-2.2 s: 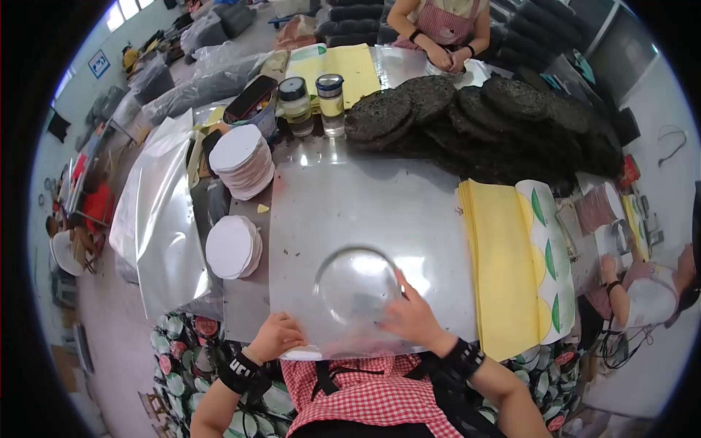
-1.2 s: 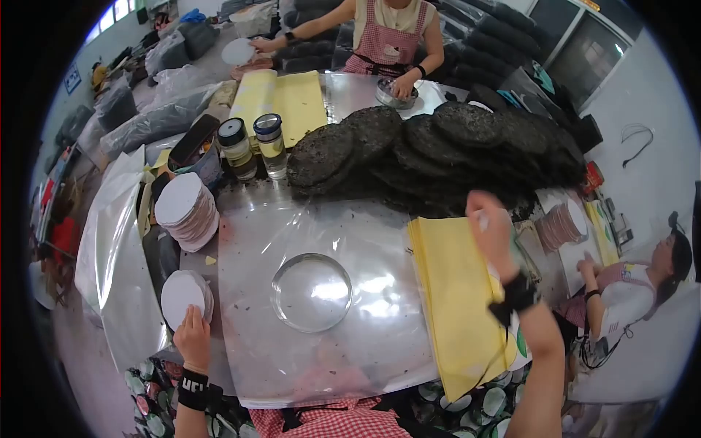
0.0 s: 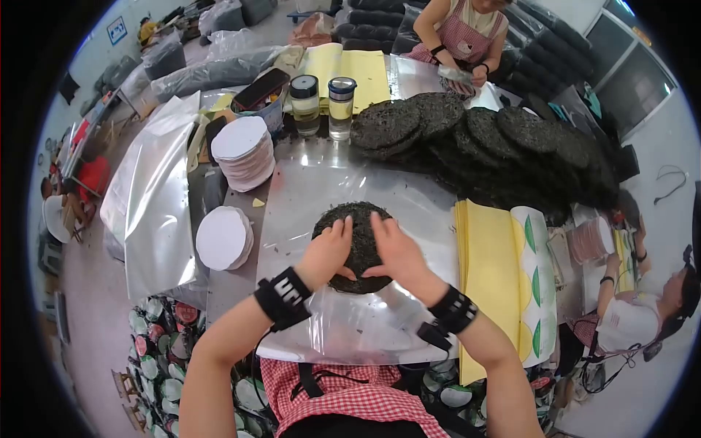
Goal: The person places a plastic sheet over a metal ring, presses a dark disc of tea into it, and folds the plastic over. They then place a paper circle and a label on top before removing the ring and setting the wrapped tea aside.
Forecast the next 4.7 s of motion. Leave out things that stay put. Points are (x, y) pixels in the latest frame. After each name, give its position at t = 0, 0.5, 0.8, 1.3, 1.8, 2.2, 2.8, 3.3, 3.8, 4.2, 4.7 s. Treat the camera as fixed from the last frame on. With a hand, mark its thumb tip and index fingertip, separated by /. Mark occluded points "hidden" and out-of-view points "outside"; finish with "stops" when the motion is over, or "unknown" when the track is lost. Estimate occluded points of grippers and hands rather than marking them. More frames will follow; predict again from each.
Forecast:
clear plastic sheet: (357, 261) (357, 256) (359, 258) (356, 256) (367, 251) (364, 238) (363, 260) (355, 264) stops
left hand: (353, 273)/(348, 218) (345, 271)/(348, 232) (329, 331)/(330, 315) (355, 304)/(345, 249) (358, 271)/(350, 271) (340, 243)/(326, 217) (355, 259)/(354, 245) (365, 286)/(365, 249) (362, 282)/(370, 247) stops
right hand: (367, 264)/(379, 218) (366, 246)/(367, 229) (342, 274)/(335, 230) (340, 272)/(334, 238) (473, 265)/(478, 257) (347, 269)/(346, 253) (405, 221)/(395, 215) (368, 279)/(366, 275) (525, 318)/(528, 316) (527, 341)/(537, 340) (529, 344)/(537, 345)

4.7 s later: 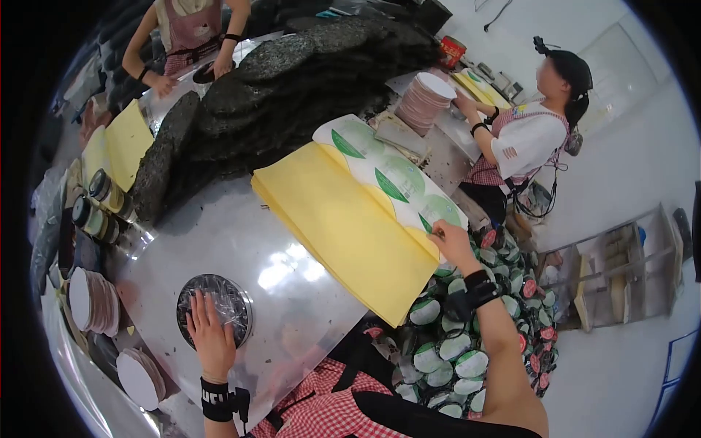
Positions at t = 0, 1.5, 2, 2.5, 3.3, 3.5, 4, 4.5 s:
metal ring: (215, 313) (215, 313) (215, 313) (215, 313) (249, 336) (216, 351) (244, 421) (188, 311)
clear plastic sheet: (212, 313) (212, 313) (212, 313) (212, 313) (216, 415) hidden hidden hidden
dark tea disc: (212, 313) (212, 313) (212, 313) (212, 313) (215, 417) hidden hidden hidden
round green label: (441, 219) (467, 219) (226, 300) (199, 320) (202, 422) hidden hidden hidden
clear plastic sheet: hidden hidden hidden hidden hidden (197, 326) (213, 317) (205, 308)
left hand: (226, 327)/(205, 296) (226, 324)/(205, 295) (224, 322)/(206, 297) (214, 337)/(188, 310) (222, 370)/(202, 352) (223, 398)/(213, 392) (219, 408)/(215, 402) (168, 390)/(147, 378)
right hand: (429, 240)/(438, 234) (486, 228)/(484, 226) (254, 320)/(237, 273) (202, 334)/(182, 296) (222, 344)/(211, 332) (239, 363)/(218, 343) (293, 405)/(279, 394) (303, 366)/(288, 352)

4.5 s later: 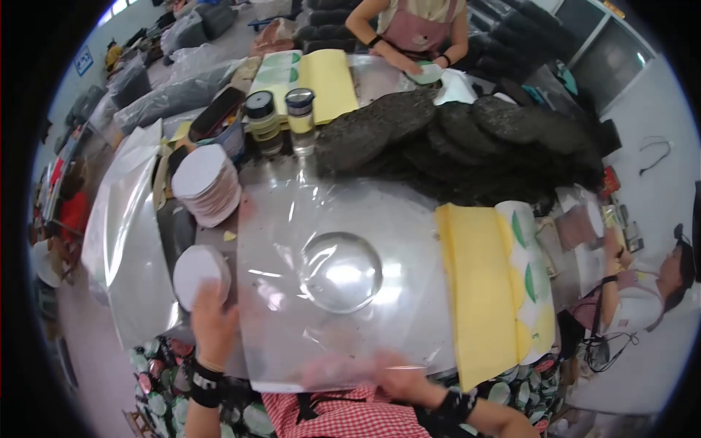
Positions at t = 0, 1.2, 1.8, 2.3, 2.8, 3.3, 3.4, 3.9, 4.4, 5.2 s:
clear plastic sheet: (344, 283) (344, 283) (342, 279) (341, 282) (359, 277) (344, 278) (342, 277) (339, 280) (336, 286) (337, 286)
left hand: (236, 315)/(223, 291) (332, 297)/(321, 259) (334, 292)/(331, 258) (329, 366)/(318, 346) (357, 319)/(338, 291) (327, 290)/(323, 264) (333, 285)/(327, 258) (339, 291)/(321, 268) (355, 306)/(344, 266) (358, 305)/(348, 266)
right hand: (380, 378)/(378, 360) (375, 281)/(381, 270) (346, 263)/(350, 251) (345, 300)/(357, 250) (456, 269)/(460, 262) (327, 294)/(338, 265) (329, 296)/(334, 275) (357, 280)/(343, 286) (354, 292)/(353, 284) (557, 290)/(558, 288)

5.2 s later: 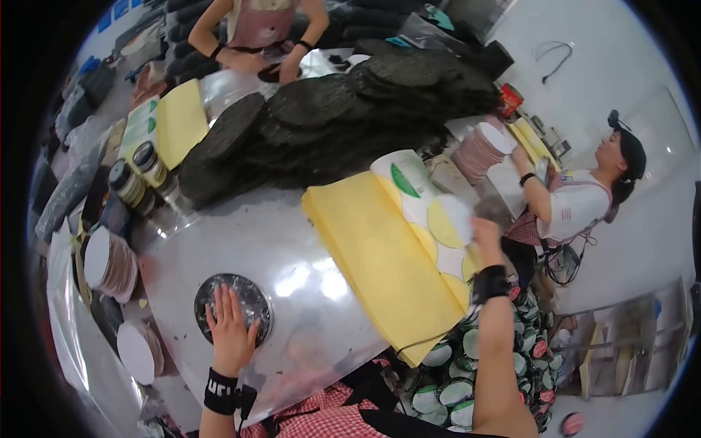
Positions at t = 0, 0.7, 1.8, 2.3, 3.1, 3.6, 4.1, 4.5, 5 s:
metal ring: (235, 313) (235, 313) (259, 338) (243, 357) (227, 304) stops
clear plastic sheet: (232, 313) (232, 313) outside hidden hidden hidden hidden hidden hidden
dark tea disc: (232, 313) (232, 313) outside hidden hidden hidden hidden hidden hidden
round green label: (455, 219) (221, 318) outside hidden hidden hidden hidden hidden hidden
clear plastic sheet: hidden hidden (222, 320) (243, 314) (236, 305) stops
white paper circle: hidden hidden (132, 356) (132, 356) (134, 350) (211, 306) (216, 306) hidden hidden
dark tea disc: hidden hidden hidden hidden hidden hidden (234, 152) (214, 303) (232, 297)
left hand: (256, 323)/(230, 291) (260, 325)/(243, 297) (229, 371)/(207, 352) (226, 417)/(221, 415) (156, 368)/(142, 355) (220, 335)/(222, 322) (233, 340)/(231, 323) (233, 331)/(201, 289) (238, 330)/(216, 283)
right hand: (475, 225)/(476, 223) (249, 349)/(230, 302) (232, 348)/(227, 341) (284, 390)/(277, 369) (350, 348)/(347, 343) (342, 109)/(341, 115) (297, 163)/(305, 178) (247, 300)/(246, 253) (244, 299)/(237, 278)

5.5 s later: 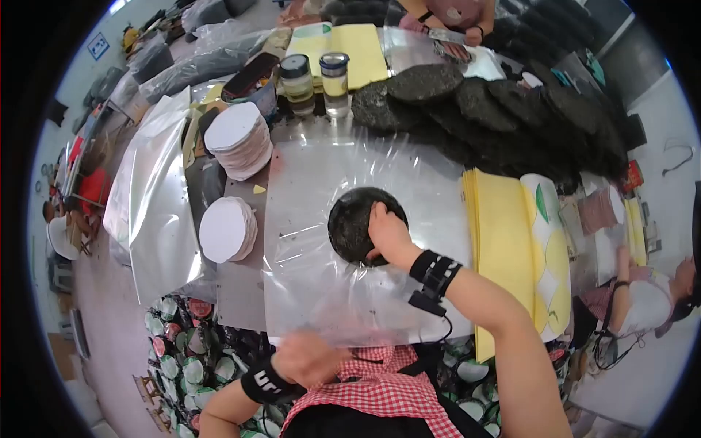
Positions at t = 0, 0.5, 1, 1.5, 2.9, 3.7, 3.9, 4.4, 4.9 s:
metal ring: (368, 228) (368, 228) (368, 228) (368, 228) (368, 228) (368, 228) (368, 228) (367, 237) (382, 273)
clear plastic sheet: (367, 235) (379, 231) (377, 215) (377, 213) (366, 235) (366, 235) (366, 235) (368, 235) (298, 291)
dark tea disc: (368, 226) (368, 233) (368, 233) (368, 233) (368, 233) (368, 233) (368, 233) (367, 235) (298, 291)
round green label: (547, 201) (547, 201) (547, 201) (547, 201) (545, 202) (370, 230) (367, 230) (368, 234) (297, 290)
yellow label backing sheet: (550, 257) (550, 257) (550, 257) (550, 257) (546, 244) (507, 258) stops
left hand: (327, 331)/(322, 323) (384, 282)/(365, 241) (365, 249)/(348, 220) (377, 242)/(359, 207) (379, 253)/(374, 217) (384, 258)/(387, 230) (382, 263)/(384, 233) (332, 242)/(330, 223) (347, 288)/(343, 257)
right hand: (373, 257)/(378, 214) (446, 258)/(454, 250) (384, 216)/(416, 190) (392, 179)/(395, 169) (538, 208)/(545, 206) (384, 266)/(394, 249) (375, 260)/(384, 230) (343, 263)/(337, 222) (345, 272)/(345, 257)

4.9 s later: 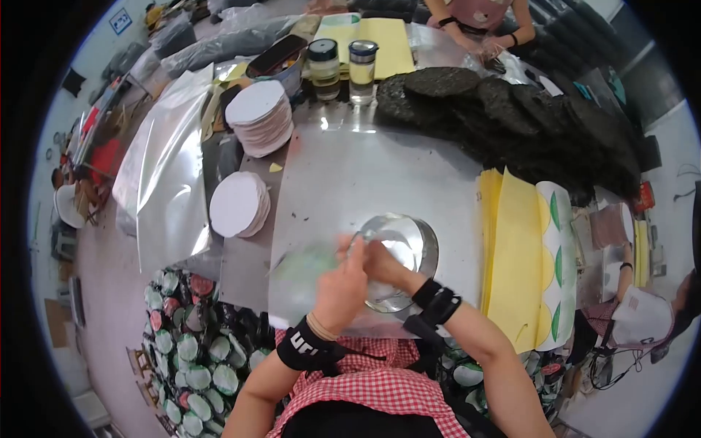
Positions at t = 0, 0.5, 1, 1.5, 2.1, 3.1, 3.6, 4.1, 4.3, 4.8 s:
metal ring: (393, 263) (360, 260) (355, 255) (382, 215) stops
clear plastic sheet: (375, 232) (384, 235) (384, 235) (386, 221) (386, 221) (381, 224) (385, 224) (383, 226) (387, 223) (403, 215)
white paper circle: (234, 204) (234, 204) (234, 204) (237, 199) (387, 201) hidden hidden hidden hidden hidden
dark tea disc: hidden hidden hidden hidden (519, 99) (383, 212) stops
left hand: (357, 272)/(357, 240) (298, 317)/(293, 310) (296, 293)/(300, 289) (250, 224)/(244, 204) (378, 244)/(385, 232) (371, 241)/(377, 192) (348, 188)/(344, 163) (337, 323)/(343, 300) (381, 268)/(371, 219) (388, 232)/(375, 228)
right hand: (356, 257)/(357, 243) (378, 299)/(388, 278) (369, 307)/(370, 276) (469, 323)/(466, 313) (543, 139)/(544, 123) (389, 211)/(391, 193) (388, 219)/(392, 192) (388, 220)/(393, 193) (393, 236)/(407, 199) (476, 237)/(472, 237)

